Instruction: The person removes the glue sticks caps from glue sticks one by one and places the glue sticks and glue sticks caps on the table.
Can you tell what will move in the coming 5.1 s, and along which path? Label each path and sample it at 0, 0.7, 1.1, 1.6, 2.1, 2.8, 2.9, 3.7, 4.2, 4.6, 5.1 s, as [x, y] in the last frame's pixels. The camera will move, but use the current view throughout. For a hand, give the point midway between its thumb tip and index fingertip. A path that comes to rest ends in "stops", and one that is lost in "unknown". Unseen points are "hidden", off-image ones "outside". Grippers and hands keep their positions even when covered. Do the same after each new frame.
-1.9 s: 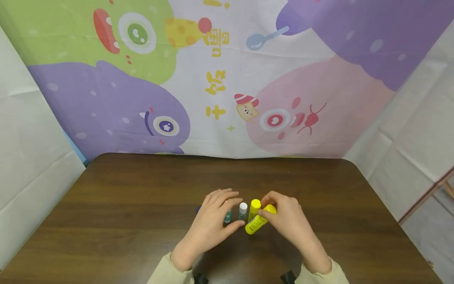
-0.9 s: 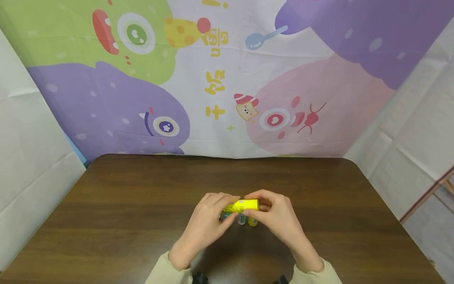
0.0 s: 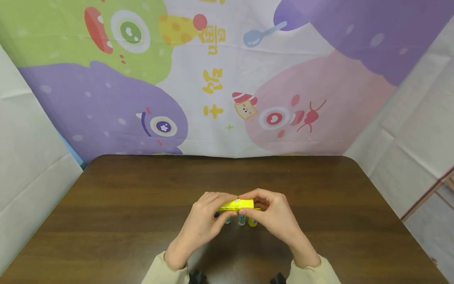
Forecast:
yellow glue stick: [231, 205] [230, 207] [230, 208] [228, 209] [208, 196] [205, 192] [203, 193] [196, 190] [198, 191] [199, 190] [201, 187]
yellow glue stick cap: [248, 204] [249, 206] [250, 205] [249, 207] [265, 199] [269, 188] [269, 188] [267, 186] [262, 190] [260, 193] [260, 193]
left hand: [235, 204] [234, 206] [235, 206] [234, 207] [212, 194] [207, 188] [206, 187] [198, 185] stops
right hand: [237, 202] [237, 204] [237, 204] [237, 206] [254, 197] [258, 186] [260, 183] [258, 183] [254, 187] stops

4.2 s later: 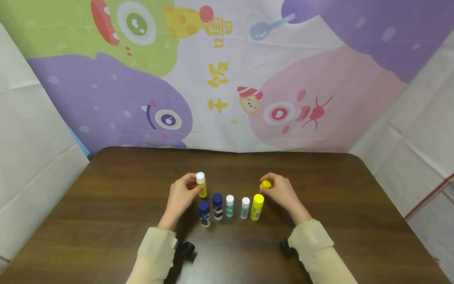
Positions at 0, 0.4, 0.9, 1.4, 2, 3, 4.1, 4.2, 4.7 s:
yellow glue stick: [256, 211] [256, 211] [256, 211] [256, 211] [256, 211] [256, 213] [239, 203] [236, 204] [231, 194]
yellow glue stick cap: [259, 199] [259, 199] [259, 199] [259, 199] [259, 199] [259, 199] [253, 191] [252, 192] [248, 190]
left hand: [202, 180] [202, 179] [204, 177] [202, 177] [201, 176] [233, 193] [243, 197] [241, 196] [235, 189]
right hand: [257, 182] [255, 184] [255, 186] [257, 184] [257, 179] [253, 198] [247, 190] stops

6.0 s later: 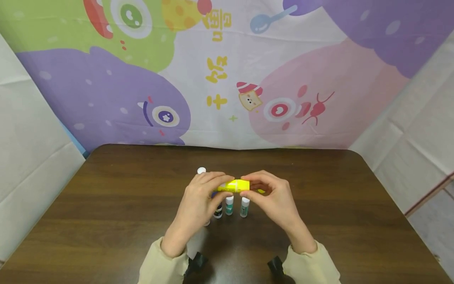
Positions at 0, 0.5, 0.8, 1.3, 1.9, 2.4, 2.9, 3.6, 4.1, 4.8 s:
yellow glue stick: [227, 186] [224, 188] [222, 187] [212, 178] [192, 176] [188, 180] [189, 188] stops
yellow glue stick cap: [244, 185] [244, 187] [247, 185] [257, 178] [268, 176] [272, 186] [271, 190] [272, 193] stops
left hand: [230, 184] [229, 187] [226, 185] [213, 177] [195, 174] [189, 177] [189, 182] [192, 182] [193, 181] [193, 169]
right hand: [239, 185] [239, 186] [242, 184] [251, 177] [261, 173] [266, 182] [265, 186] [267, 189] [266, 191] [260, 183]

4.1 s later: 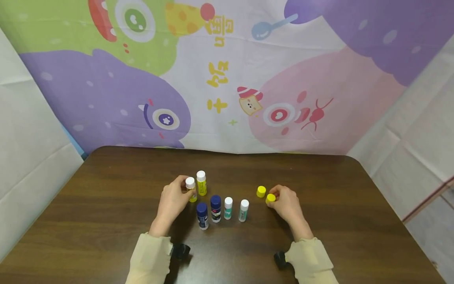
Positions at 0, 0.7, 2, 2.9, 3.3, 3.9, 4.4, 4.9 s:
small teal glue stick: [243, 213] [243, 213] [243, 214] [239, 205] [233, 201] [227, 194] stops
small white glue stick cap: [245, 203] [245, 203] [244, 204] [244, 199] [244, 197] [243, 193] [243, 193] [247, 192]
left hand: [192, 184] [192, 172] [233, 199] [237, 203] [236, 201] [231, 192] stops
right hand: [265, 195] [259, 187] [238, 202] [237, 198] [239, 195] [238, 192] stops

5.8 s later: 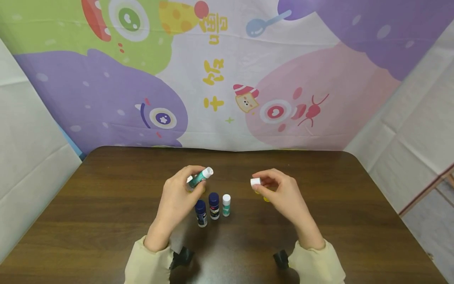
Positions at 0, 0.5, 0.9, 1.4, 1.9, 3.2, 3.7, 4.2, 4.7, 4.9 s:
small teal glue stick: [201, 177] [189, 179] [182, 183] [181, 191] [180, 196] stops
small white glue stick cap: [255, 182] [264, 181] [268, 184] [276, 190] [277, 194] [276, 200] stops
left hand: [203, 175] [190, 176] [183, 180] [181, 187] [178, 191] [179, 193] [181, 190] [182, 183] [201, 185] [211, 190]
right hand: [250, 180] [259, 178] [263, 181] [270, 187] [271, 191] [271, 199] [270, 192] [249, 188] [229, 195] [224, 196]

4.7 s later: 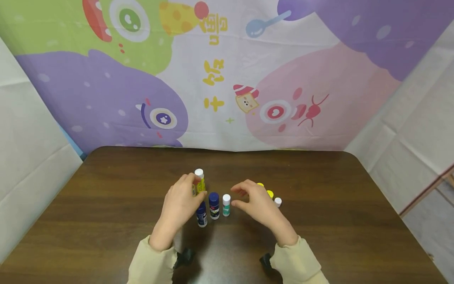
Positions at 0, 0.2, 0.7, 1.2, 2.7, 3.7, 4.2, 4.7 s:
small teal glue stick: [226, 208] [226, 208] [226, 206] [225, 199] [220, 187] [209, 181] [194, 173] [182, 176]
small white glue stick cap: [226, 198] [226, 198] [228, 195] [229, 191] [239, 185] [242, 183] [254, 179] [267, 181]
left hand: [201, 185] [211, 190] [222, 197] [225, 195] [224, 185] [211, 180] [198, 171] [184, 175]
right hand: [229, 195] [224, 196] [224, 194] [224, 189] [234, 184] [239, 183] [250, 178] [263, 177]

